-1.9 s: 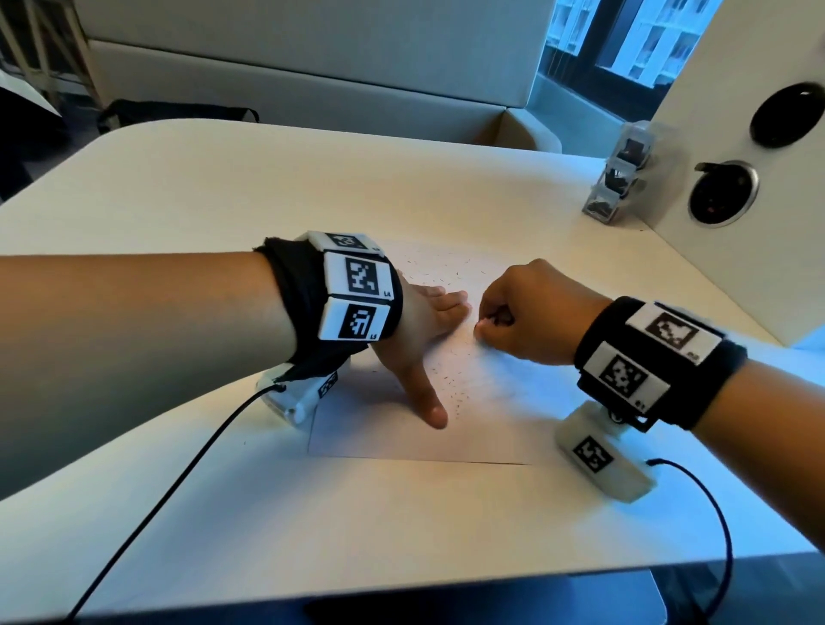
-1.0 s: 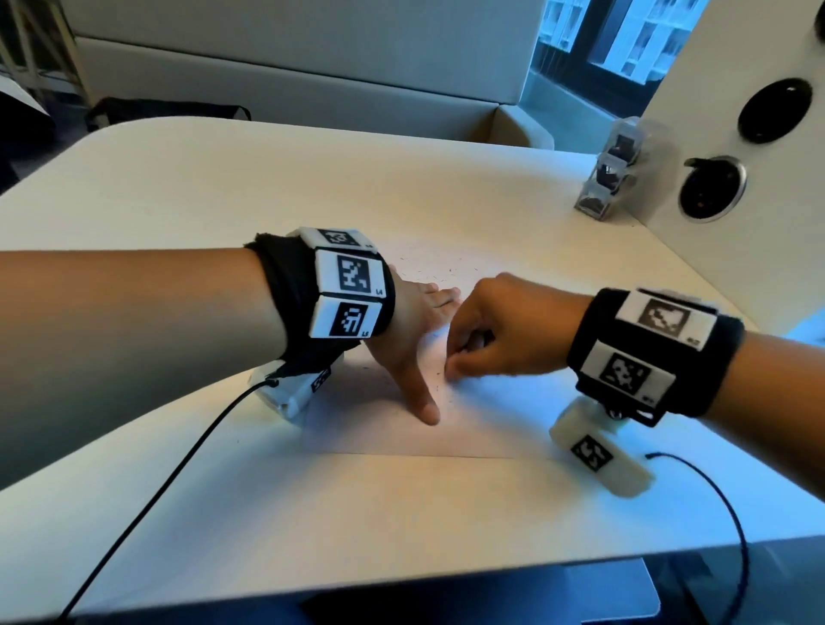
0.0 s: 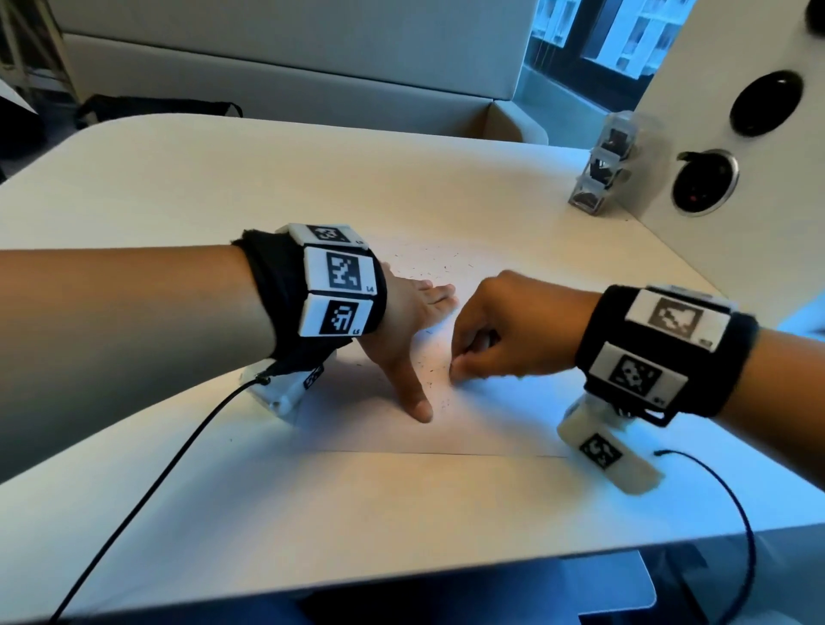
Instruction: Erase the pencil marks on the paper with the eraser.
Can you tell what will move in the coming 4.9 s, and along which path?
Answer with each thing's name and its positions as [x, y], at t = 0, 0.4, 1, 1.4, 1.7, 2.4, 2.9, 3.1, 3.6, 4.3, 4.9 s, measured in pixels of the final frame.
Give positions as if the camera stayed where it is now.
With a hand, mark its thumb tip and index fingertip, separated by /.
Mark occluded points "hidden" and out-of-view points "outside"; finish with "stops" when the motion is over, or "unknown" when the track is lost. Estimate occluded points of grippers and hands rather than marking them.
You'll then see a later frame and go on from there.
left hand: [432, 414]/[455, 300] [430, 413]/[454, 288] [426, 415]/[452, 289] [431, 415]/[454, 287] [476, 425]/[496, 296] [473, 429]/[492, 315] [469, 430]/[491, 305] [469, 428]/[489, 300] [473, 432]/[491, 332] [475, 432]/[498, 327] [470, 431]/[489, 302]
right hand: [451, 365]/[456, 364] [467, 342]/[473, 343] [461, 375]/[472, 377] [475, 351]/[478, 351] [489, 328]/[490, 324] [485, 353]/[495, 354] [488, 356]/[499, 360] [486, 354]/[501, 356] [473, 369]/[489, 370] [477, 376]/[490, 377] [498, 344]/[511, 348]

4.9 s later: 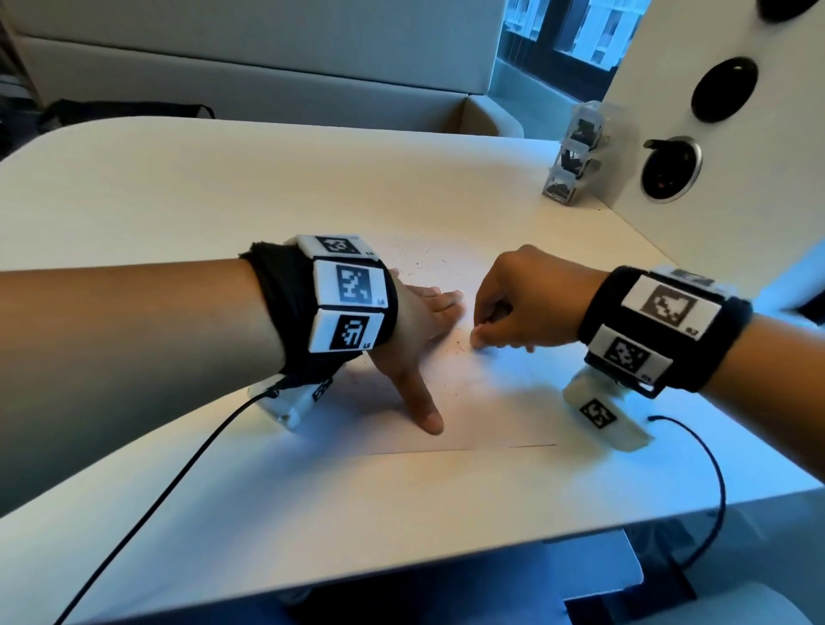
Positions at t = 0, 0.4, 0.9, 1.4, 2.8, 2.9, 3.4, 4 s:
small pink eraser: hidden hidden hidden hidden hidden [472, 333] [466, 381] hidden
left hand: [444, 424]/[462, 295] [442, 427]/[463, 304] [442, 422]/[463, 297] [441, 424]/[461, 301] [471, 424]/[481, 341] [467, 419]/[485, 316] [470, 421]/[487, 328] [462, 422]/[478, 299]
right hand: [470, 336]/[483, 339] [465, 356]/[480, 359] [468, 359]/[486, 360] [465, 377]/[486, 378] [457, 367]/[466, 367] [467, 340]/[479, 342] [461, 391]/[471, 388] [479, 372]/[488, 370]

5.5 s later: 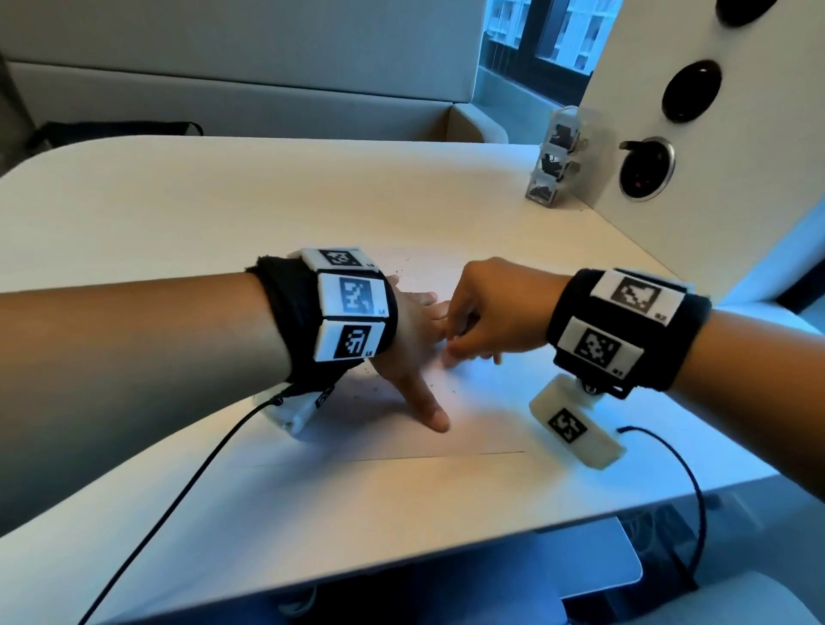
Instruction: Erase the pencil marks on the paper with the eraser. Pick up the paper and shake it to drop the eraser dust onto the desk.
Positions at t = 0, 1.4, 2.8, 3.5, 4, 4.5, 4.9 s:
left hand: [455, 426]/[476, 333] [452, 424]/[479, 330] [433, 414]/[454, 290] [407, 419]/[423, 298] [410, 429]/[420, 355] [403, 421]/[421, 297] [403, 423]/[425, 297]
right hand: [444, 355]/[459, 355] [443, 346]/[459, 349] [444, 317]/[447, 319] [428, 327]/[440, 329] [393, 388]/[404, 387] [478, 293]/[487, 294] [541, 270]/[555, 268]

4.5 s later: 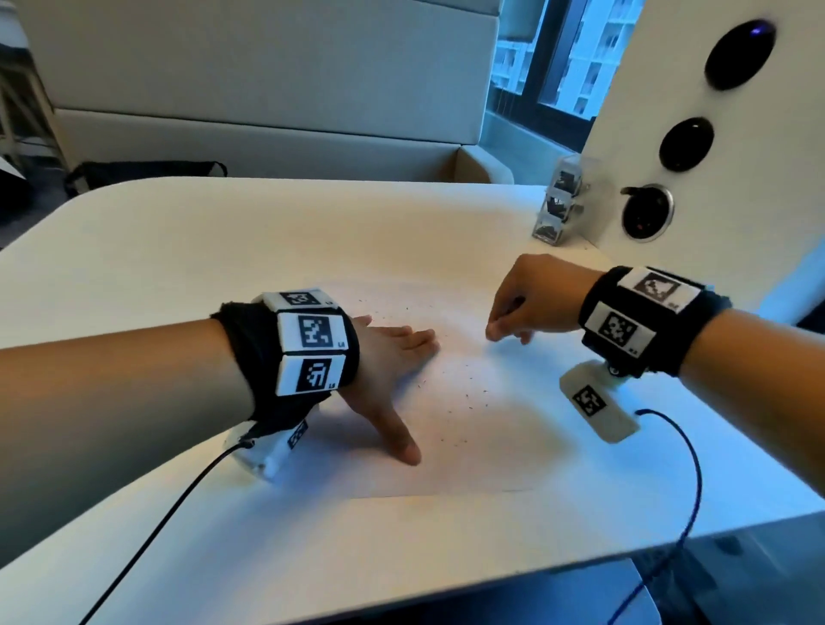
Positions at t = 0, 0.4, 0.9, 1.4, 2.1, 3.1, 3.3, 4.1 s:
white sheet of paper: [423, 387] [423, 387] [423, 387] [392, 379] [396, 374] [518, 227] [514, 217] [491, 141]
left hand: [421, 455]/[436, 333] [420, 456]/[440, 334] [369, 309]/[360, 278] [336, 304]/[325, 266] [345, 314]/[325, 284] [411, 278]/[420, 239] [394, 267]/[424, 251] [384, 182]/[401, 166]
right hand: [490, 331]/[499, 332] [549, 308]/[563, 306] [471, 431]/[444, 369] [483, 435]/[444, 372] [484, 439]/[448, 378] [547, 253]/[538, 262] [539, 267]/[539, 252] [551, 206]/[645, 66]

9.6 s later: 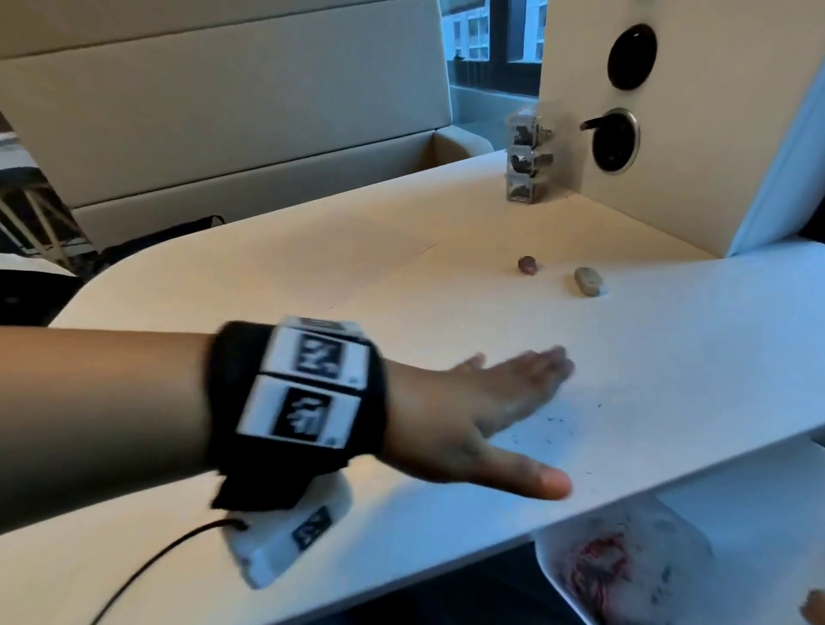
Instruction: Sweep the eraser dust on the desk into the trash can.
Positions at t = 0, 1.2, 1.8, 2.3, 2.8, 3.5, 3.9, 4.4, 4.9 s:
white plastic trash can: hidden hidden hidden hidden [677, 578] [686, 578] [715, 581] [744, 607] [692, 582]

